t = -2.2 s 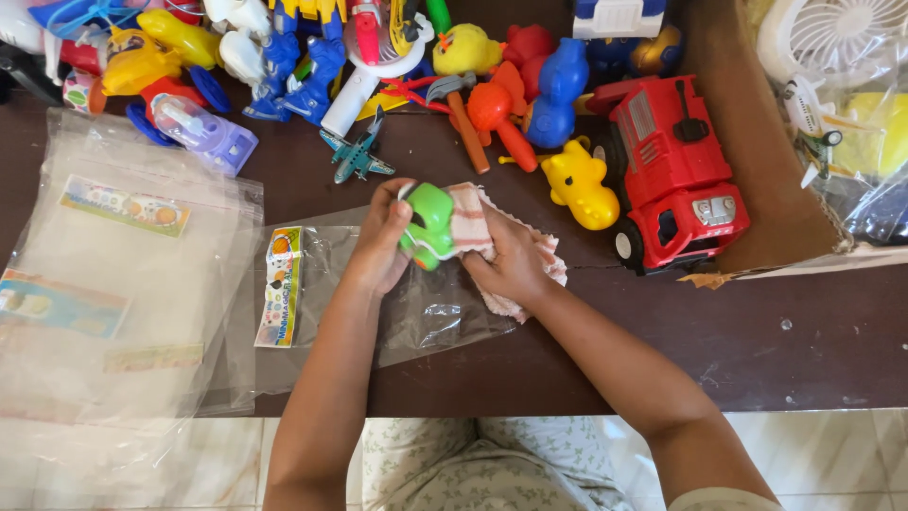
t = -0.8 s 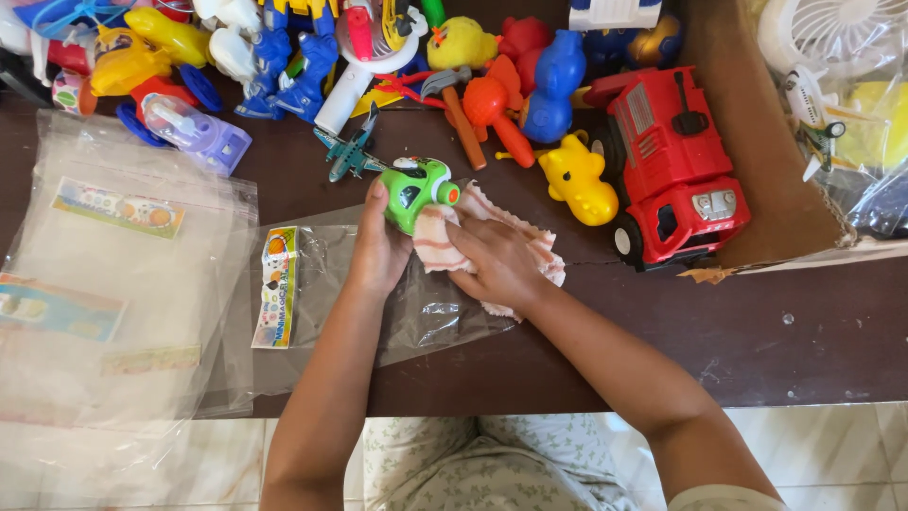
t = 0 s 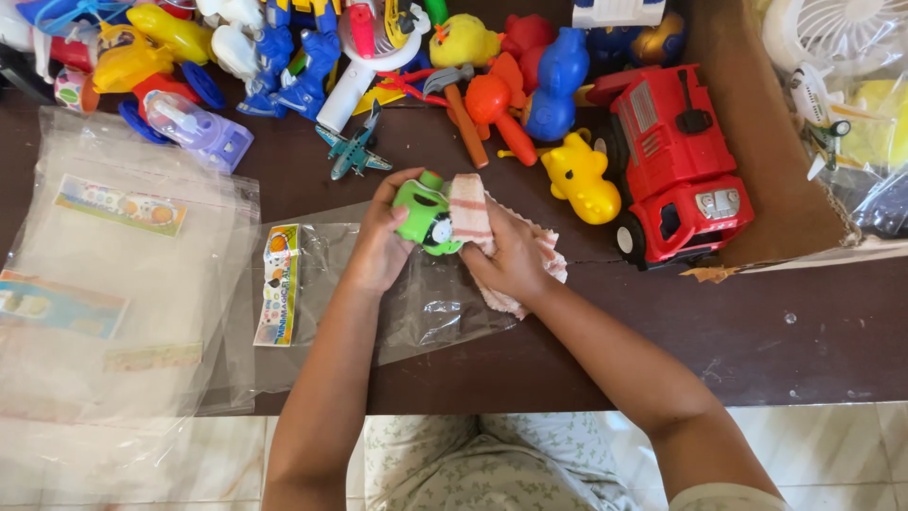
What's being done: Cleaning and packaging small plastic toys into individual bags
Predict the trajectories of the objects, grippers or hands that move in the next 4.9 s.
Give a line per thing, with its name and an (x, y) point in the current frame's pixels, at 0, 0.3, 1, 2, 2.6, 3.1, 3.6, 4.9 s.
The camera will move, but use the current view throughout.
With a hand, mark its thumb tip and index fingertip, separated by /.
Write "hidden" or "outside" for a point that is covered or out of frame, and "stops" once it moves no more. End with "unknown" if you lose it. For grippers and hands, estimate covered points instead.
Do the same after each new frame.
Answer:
green toy car: (427, 213) (409, 199) (400, 203) (424, 215) (416, 207) (425, 207) (405, 196) (402, 189)
left hand: (402, 206)/(415, 170) (364, 189)/(389, 169) (353, 180)/(384, 167) (385, 191)/(411, 180) (369, 189)/(401, 173) (381, 187)/(412, 174) (367, 180)/(389, 174) (367, 179)/(380, 173)
right hand: (468, 247)/(467, 196) (467, 250)/(462, 202) (457, 255)/(453, 218) (451, 256)/(465, 243) (457, 256)/(466, 249) (452, 251)/(467, 248) (457, 256)/(461, 239) (447, 262)/(445, 229)

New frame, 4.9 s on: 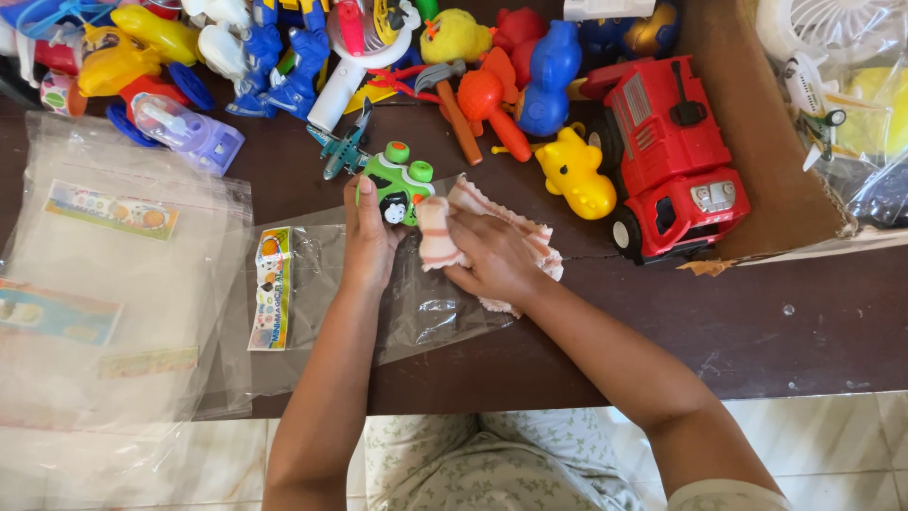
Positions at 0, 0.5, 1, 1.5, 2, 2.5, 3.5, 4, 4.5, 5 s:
green toy car: (396, 187) (409, 211) (413, 216) (414, 208) (439, 219) (425, 204) (423, 208) (430, 209) (441, 222) (446, 220)
pink and white striped cloth: (490, 238) (495, 239) (498, 240) (530, 214) (529, 213) (533, 218) (498, 211) (498, 208) (501, 213) (500, 218)
left hand: (360, 178)/(374, 171) (373, 181)/(393, 166) (376, 186)/(400, 168) (401, 192)/(392, 177) (456, 223)/(431, 188) (429, 203)/(414, 172) (441, 214)/(422, 177) (447, 220)/(430, 171) (453, 225)/(446, 183) (456, 224)/(446, 180)
right hand: (442, 260)/(440, 226) (447, 255)/(448, 221) (451, 250)/(453, 215) (497, 194)/(507, 166) (448, 247)/(448, 195) (488, 207)/(476, 180) (470, 235)/(455, 190) (464, 226)/(449, 198) (469, 220)/(459, 189) (479, 208)/(465, 176)

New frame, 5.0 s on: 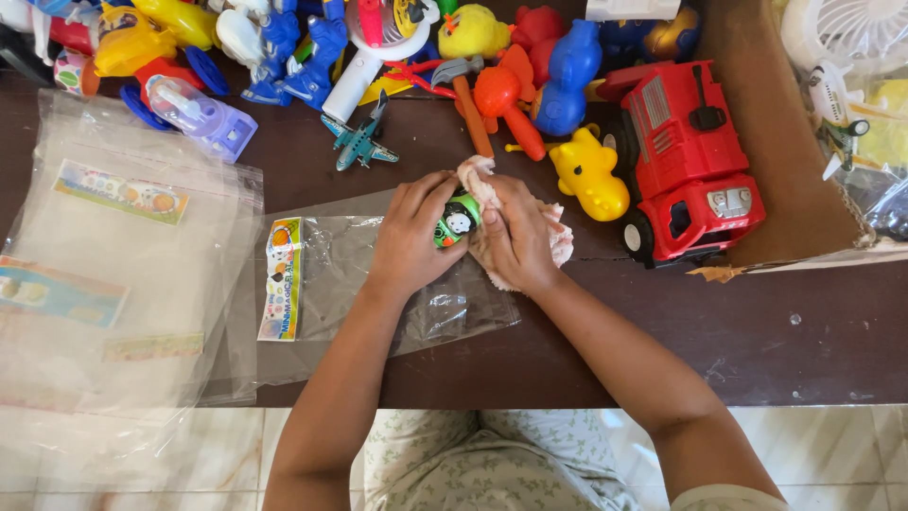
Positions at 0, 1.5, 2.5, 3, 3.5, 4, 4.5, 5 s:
green toy car: (457, 220) (418, 184) (450, 200) (452, 199) (437, 181) stops
left hand: (467, 224)/(459, 180) (425, 193)/(399, 163) (460, 221)/(439, 160) (467, 226)/(434, 160) (449, 203)/(417, 156) (434, 199)/(406, 151) (422, 197)/(402, 153) (412, 194)/(403, 151)
right hand: (492, 209)/(478, 176) (461, 231)/(451, 212) (483, 223)/(496, 187) (497, 212)/(496, 185) (458, 250)/(451, 216) (469, 233)/(464, 200) (469, 223)/(466, 194) (480, 212)/(481, 177)

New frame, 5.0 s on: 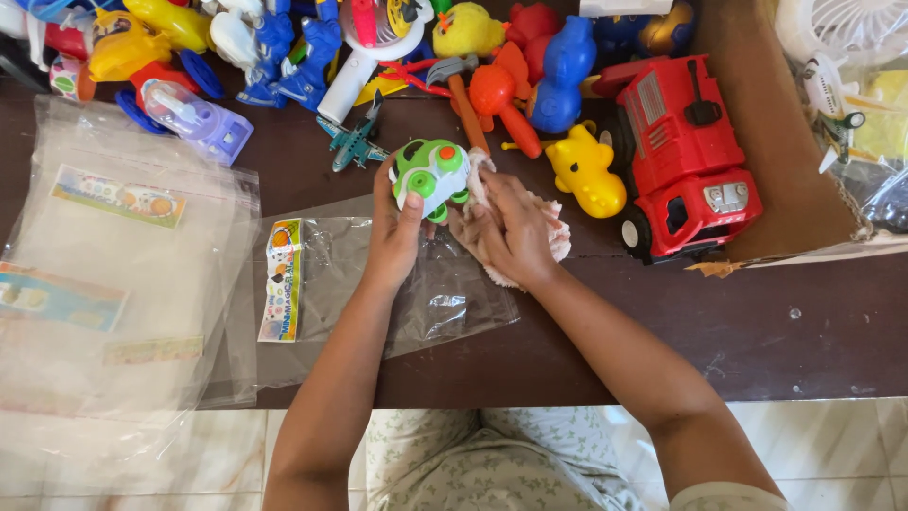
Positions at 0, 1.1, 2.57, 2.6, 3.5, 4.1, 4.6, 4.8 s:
green toy car: (430, 177) (429, 179) (449, 214) (449, 214) (444, 187) (435, 183) (431, 187) (439, 196)
left hand: (409, 191)/(400, 149) (444, 203)/(393, 145) (464, 234)/(457, 174) (466, 233)/(458, 175) (460, 223)/(423, 164) (437, 206)/(407, 148) (409, 202)/(412, 157) (410, 201)/(410, 160)
right hand: (478, 208)/(478, 174) (487, 205)/(486, 182) (483, 222)/(473, 189) (482, 223)/(472, 189) (502, 195)/(491, 178) (472, 215)/(471, 200) (499, 197)/(501, 170) (492, 214)/(480, 185)

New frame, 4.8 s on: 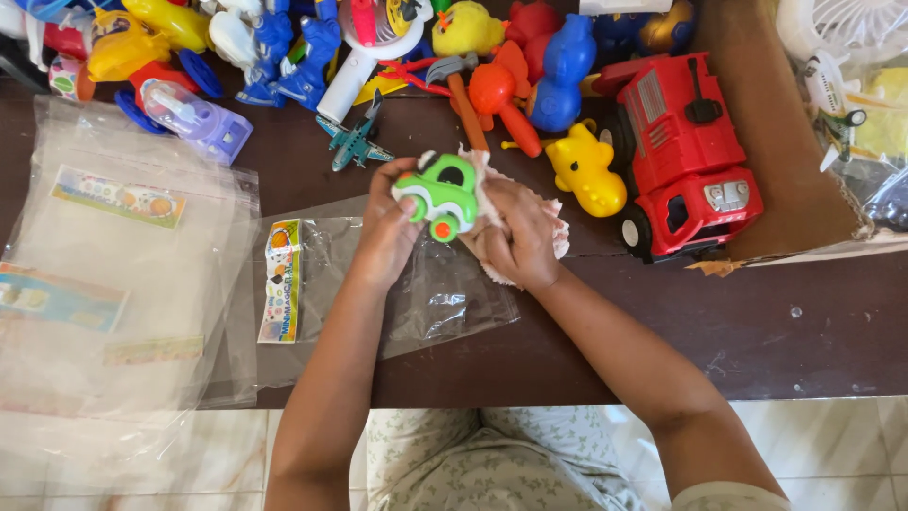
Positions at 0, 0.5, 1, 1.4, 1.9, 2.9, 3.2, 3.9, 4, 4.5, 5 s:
green toy car: (438, 194) (413, 193) (415, 190) (442, 211) (417, 194) (415, 192) (421, 207) (425, 215) (414, 209) (418, 206) (427, 205)
pink and white striped cloth: (511, 216) (501, 214) (484, 213) (504, 209) (489, 212) (490, 212) (488, 212) (506, 214) stops
left hand: (409, 200)/(410, 158) (374, 181)/(409, 150) (415, 182)/(456, 191) (437, 195)/(458, 206) (416, 183)/(456, 188) (411, 195)/(433, 177) (423, 198)/(450, 199) (396, 177)/(443, 185) (380, 181)/(427, 182) (384, 175)/(429, 178) (443, 206)/(422, 155)
right hand: (492, 213)/(480, 184) (460, 243)/(434, 234) (447, 256)/(424, 229) (482, 229)/(477, 177) (462, 246)/(436, 227) (457, 241)/(429, 222) (458, 252)/(440, 217) (473, 239)/(460, 191) (467, 243)/(451, 209) (470, 236)/(458, 194) (465, 226)/(459, 194)

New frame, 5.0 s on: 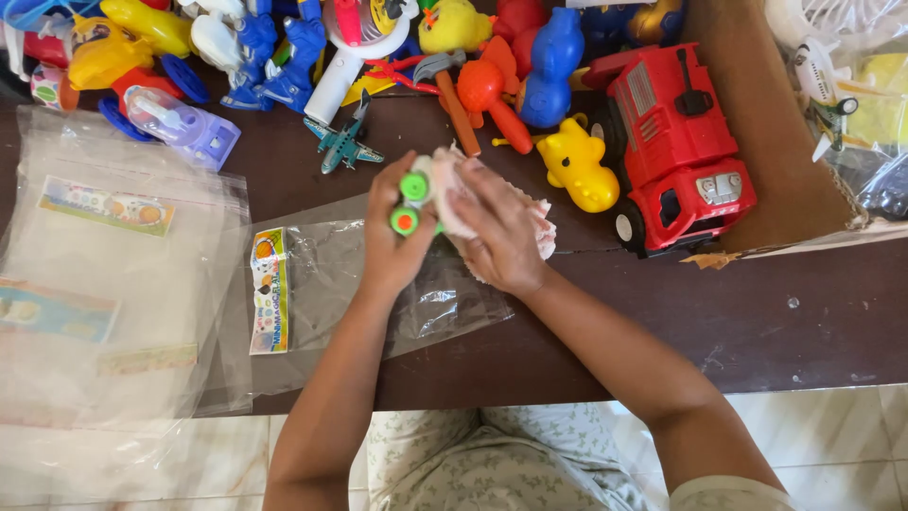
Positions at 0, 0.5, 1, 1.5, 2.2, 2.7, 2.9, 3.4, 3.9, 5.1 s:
green toy car: (416, 203) (437, 216) (429, 218) (414, 197) (462, 216) (477, 198) (478, 198) (488, 192) (474, 207) (506, 161)
pink and white striped cloth: (492, 209) (497, 215) (492, 212) (509, 211) (536, 189) stops
clear plastic bag with colorful header label: (376, 282) (376, 282) (376, 282) (376, 282) (376, 282) (379, 277) (379, 277) (325, 153) (364, 114) (357, 114)
left hand: (432, 204)/(409, 152) (451, 223)/(438, 174) (444, 222)/(432, 177) (410, 197)/(410, 159) (476, 225)/(459, 172) (413, 221)/(419, 217) (414, 221)/(414, 214) (294, 203)/(289, 197) (399, 185)/(370, 169) (396, 183)/(396, 154)
right hand: (455, 223)/(446, 191) (476, 214)/(463, 173) (478, 223)/(458, 180) (488, 203)/(488, 179) (445, 243)/(463, 175) (454, 224)/(493, 149) (452, 225)/(492, 152) (456, 215)/(510, 144) (450, 237)/(495, 170) (517, 177)/(531, 125)

